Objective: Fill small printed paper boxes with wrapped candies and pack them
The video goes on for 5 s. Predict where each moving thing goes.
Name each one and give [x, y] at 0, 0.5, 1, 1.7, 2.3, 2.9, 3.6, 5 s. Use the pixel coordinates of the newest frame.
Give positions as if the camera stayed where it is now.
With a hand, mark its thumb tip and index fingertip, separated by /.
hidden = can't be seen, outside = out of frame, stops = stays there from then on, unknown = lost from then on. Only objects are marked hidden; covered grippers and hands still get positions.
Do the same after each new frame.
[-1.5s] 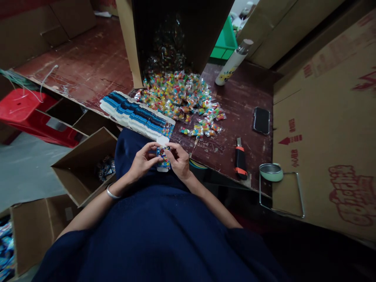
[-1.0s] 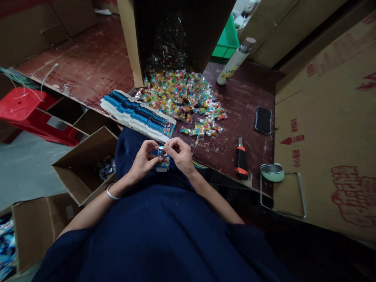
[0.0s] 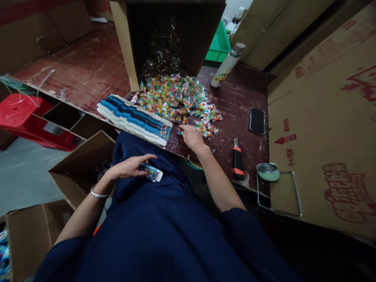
small blue printed paper box: [153, 173] [157, 159] [159, 156] [159, 160] [156, 163] hidden hidden hidden
small blue printed paper box: hidden hidden hidden hidden [164, 134] [164, 134] [155, 157] [159, 160]
left hand: [147, 173]/[155, 162] [159, 163]/[159, 154] [161, 158]/[154, 142] [162, 161]/[153, 152] [156, 160]/[156, 153] [144, 158]/[144, 154] [154, 163]/[161, 153] [160, 158]/[157, 151]
right hand: [183, 132]/[178, 127] [176, 133]/[178, 130] [162, 148]/[162, 147] [159, 151]/[163, 152] [162, 153]/[161, 155] [163, 144]/[164, 140] [155, 164]/[156, 149] [162, 151]/[164, 153]

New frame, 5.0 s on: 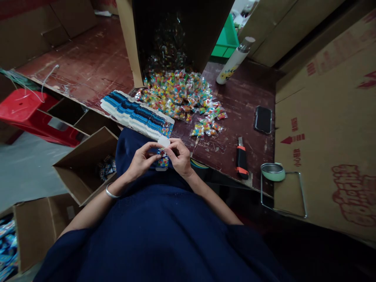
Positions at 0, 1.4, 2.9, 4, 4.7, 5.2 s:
small blue printed paper box: [162, 157] [157, 177] [167, 158] [156, 151] hidden hidden
small blue printed paper box: hidden hidden hidden [167, 129] [160, 136] [160, 159]
left hand: [163, 155]/[160, 148] [149, 176]/[155, 170] [170, 161]/[165, 149] [153, 155]/[155, 145] [151, 140]/[156, 145] [161, 164]/[166, 156]
right hand: [166, 148]/[167, 150] [195, 134]/[192, 131] [168, 151]/[168, 152] [167, 146]/[167, 138] [167, 150]/[164, 149] [159, 160]/[164, 152]

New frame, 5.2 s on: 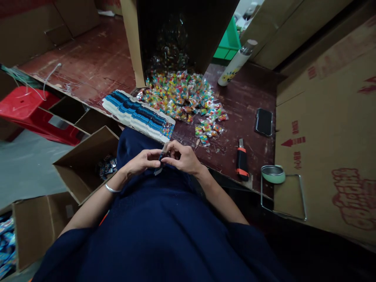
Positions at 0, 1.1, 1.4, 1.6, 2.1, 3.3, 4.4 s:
small blue printed paper box: [162, 158] [166, 158] [164, 157] [167, 158] [167, 166] [168, 155] [166, 157]
clear packet of colorful candies: hidden [204, 140] [204, 140] [204, 140] [204, 140] [171, 146] hidden
left hand: [162, 163]/[167, 156] [168, 158]/[162, 147] [166, 157]/[159, 146] [166, 159]/[162, 144] [168, 163]/[164, 155] [170, 160]/[166, 147] [167, 160]/[163, 143]
right hand: [161, 160]/[166, 152] [170, 147]/[172, 145] [166, 147]/[171, 148] [167, 144]/[171, 147] [179, 144]/[178, 142] [170, 146]/[171, 150] [166, 145]/[170, 148]

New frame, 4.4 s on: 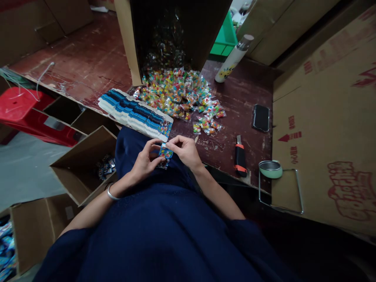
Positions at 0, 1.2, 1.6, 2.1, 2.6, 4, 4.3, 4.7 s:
small blue printed paper box: [165, 128] [154, 144] [159, 158] [161, 149] [162, 155] [155, 172] [162, 155] [166, 153]
clear packet of colorful candies: [197, 128] [197, 128] [197, 128] [197, 128] [197, 128] [194, 127] [191, 132] [170, 144]
left hand: [166, 159]/[161, 142] [152, 139]/[158, 142] [162, 161]/[166, 154] [162, 150]/[154, 139] [163, 155]/[158, 146] [149, 173]/[153, 171] [163, 158]/[163, 152] [168, 159]/[166, 149]
right hand: [164, 144]/[169, 147] [159, 162]/[155, 160] [158, 158]/[165, 153] [164, 147]/[164, 144] [166, 145]/[168, 145] [193, 128]/[193, 126] [188, 131]/[189, 131] [169, 142]/[172, 145]

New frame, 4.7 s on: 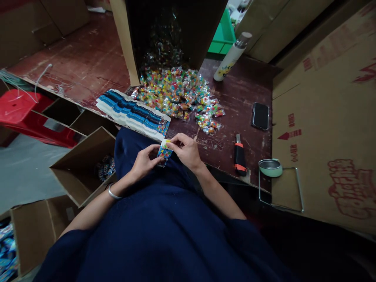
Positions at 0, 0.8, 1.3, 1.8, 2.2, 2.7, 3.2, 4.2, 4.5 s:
small blue printed paper box: [164, 154] [164, 156] [163, 156] [160, 157] [159, 161] hidden hidden hidden hidden
small blue printed paper box: hidden hidden hidden hidden [162, 126] [164, 129] [151, 141] [162, 139] [163, 150]
left hand: [166, 159]/[164, 149] [167, 159]/[159, 148] [165, 160]/[161, 142] [162, 161]/[161, 146] [162, 160]/[161, 149] [122, 151]/[124, 141] [148, 137]/[154, 141] [159, 133]/[165, 137] [161, 151]/[168, 146]
right hand: [167, 142]/[170, 145] [165, 148]/[165, 149] [163, 144]/[167, 146] [162, 148]/[164, 150] [165, 148]/[164, 154] [160, 139]/[160, 132] [160, 155]/[155, 156] [167, 158]/[163, 159] [163, 156]/[163, 141]

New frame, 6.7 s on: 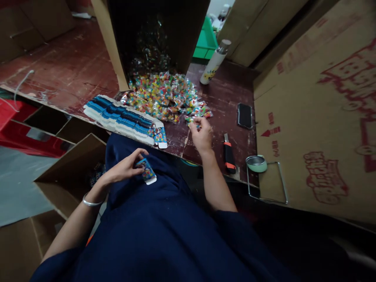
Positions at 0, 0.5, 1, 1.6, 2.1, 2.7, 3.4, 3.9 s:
small blue printed paper box: [147, 171] [153, 167] [159, 159] [156, 160] [153, 158] [121, 153] hidden hidden
small blue printed paper box: [159, 136] [159, 136] [159, 136] [159, 136] [159, 136] [160, 136] [144, 149] [145, 157]
clear packet of colorful candies: [193, 125] [183, 129] [162, 146] hidden hidden hidden hidden hidden
left hand: [145, 170]/[148, 157] [152, 171]/[153, 167] [160, 162]/[158, 155] [157, 159]/[154, 150] [155, 158]/[146, 149] [126, 157]/[129, 151] [142, 147]/[150, 145] [150, 154]/[151, 154]
right hand: [188, 125]/[190, 123] [185, 128]/[182, 125] [162, 140]/[164, 139] [155, 152]/[157, 152] [152, 149]/[157, 149] [160, 150]/[160, 137] [151, 169]/[146, 163] [149, 158]/[155, 148]

